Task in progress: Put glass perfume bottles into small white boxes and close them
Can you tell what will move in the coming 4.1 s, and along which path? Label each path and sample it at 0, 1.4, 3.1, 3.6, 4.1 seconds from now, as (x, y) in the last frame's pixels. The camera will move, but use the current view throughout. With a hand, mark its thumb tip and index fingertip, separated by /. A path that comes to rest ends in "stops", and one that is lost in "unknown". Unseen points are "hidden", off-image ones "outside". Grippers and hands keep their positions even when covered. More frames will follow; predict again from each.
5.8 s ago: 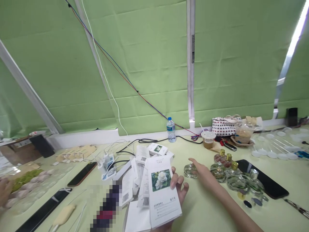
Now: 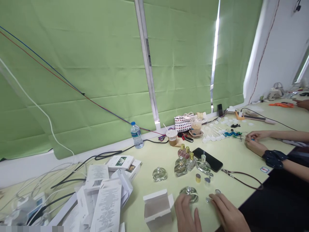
round clear glass perfume bottle: (189, 195) (190, 205) hidden hidden (196, 208)
small silver spray pump: (209, 200) (194, 189) (193, 201) hidden hidden
left hand: (190, 208)/(192, 198) (186, 203)/(192, 190) unknown
right hand: (215, 206)/(208, 197) (195, 188)/(195, 189) (198, 203)/(189, 197) (218, 193)/(214, 184) (212, 194)/(212, 188)

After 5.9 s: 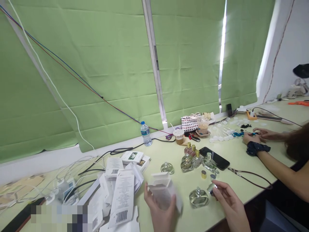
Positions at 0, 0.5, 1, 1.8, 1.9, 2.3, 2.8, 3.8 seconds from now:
white perfume box with flower picture: (164, 193) (161, 203) (172, 197) (169, 206) (169, 206) (165, 200) stops
silver perfume cap: (211, 189) (208, 191) (205, 207) (204, 192) (204, 191) (203, 184) (198, 188) hidden
left hand: (168, 192)/(147, 183) (153, 192)/(167, 188) (175, 205)/(163, 189) (177, 211)/(162, 209) (176, 210)/(162, 210) (171, 207)/(152, 206) (195, 208)/(187, 189) (159, 207)/(146, 202)
right hand: (213, 187)/(213, 183) (211, 190)/(211, 185) (205, 201)/(197, 195) (191, 213)/(180, 205) (194, 211)/(184, 201) (205, 184)/(201, 179) (200, 189)/(195, 185) (205, 199)/(191, 190)

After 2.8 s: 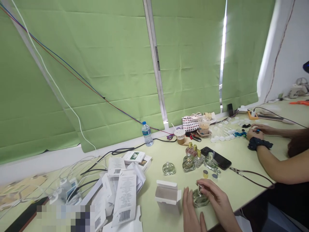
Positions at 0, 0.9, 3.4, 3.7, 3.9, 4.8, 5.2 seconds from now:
white perfume box with flower picture: (168, 199) (168, 199) hidden (172, 197) (171, 190) stops
round clear glass perfume bottle: (200, 198) (199, 199) hidden (172, 197) (170, 191) stops
silver perfume cap: (200, 187) hidden hidden (174, 195) (171, 189) (170, 186) (170, 188)
left hand: (197, 208)/(189, 189) (161, 206)/(149, 201) unknown
right hand: (202, 189)/(198, 185) (207, 199)/(193, 190) (180, 199)/(177, 210) (180, 189)/(176, 199) (183, 178)/(179, 184) (176, 189)/(172, 185) (177, 180)/(180, 184)

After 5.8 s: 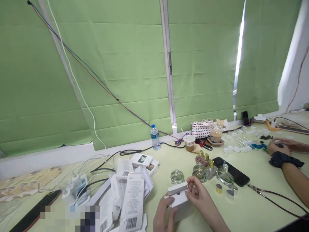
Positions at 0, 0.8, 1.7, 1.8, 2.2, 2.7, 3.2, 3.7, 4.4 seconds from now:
white perfume box with flower picture: (181, 202) (179, 202) (181, 202) (181, 203) (180, 205) (180, 205) (182, 204) (185, 208) (185, 206)
left hand: (172, 207)/(172, 202) (171, 207)/(162, 198) (170, 208)/(170, 200) (170, 208)/(171, 201) (171, 206)/(168, 194) (170, 207)/(169, 196) (173, 213)/(174, 202) unknown
right hand: (185, 192)/(186, 186) (185, 196)/(182, 189) (179, 192)/(178, 192) (179, 193)/(177, 191) (180, 193)/(173, 191) (181, 196)/(176, 198) (191, 199)/(182, 200) (191, 205)/(179, 199) (193, 204)/(185, 199)

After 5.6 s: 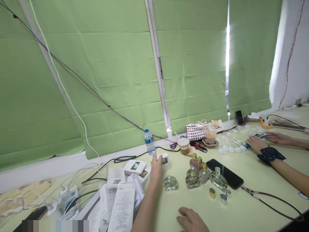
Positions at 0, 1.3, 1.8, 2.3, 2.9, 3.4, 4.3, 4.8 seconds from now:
flat white carton with flower picture and barcode: (123, 208) (123, 208) (123, 208) (123, 208) (109, 210) outside (169, 224) outside
left hand: (162, 162)/(163, 155) (166, 160)/(165, 154) (158, 164)/(160, 151) outside/(164, 220) (107, 221)/(99, 217) outside outside/(155, 213) (147, 227)/(155, 221)
right hand: (180, 231)/(177, 221) (184, 230)/(178, 221) (185, 230)/(178, 221) outside/(173, 222) outside/(172, 221) (189, 219)/(178, 214) (188, 219)/(180, 212) (186, 207)/(184, 207)

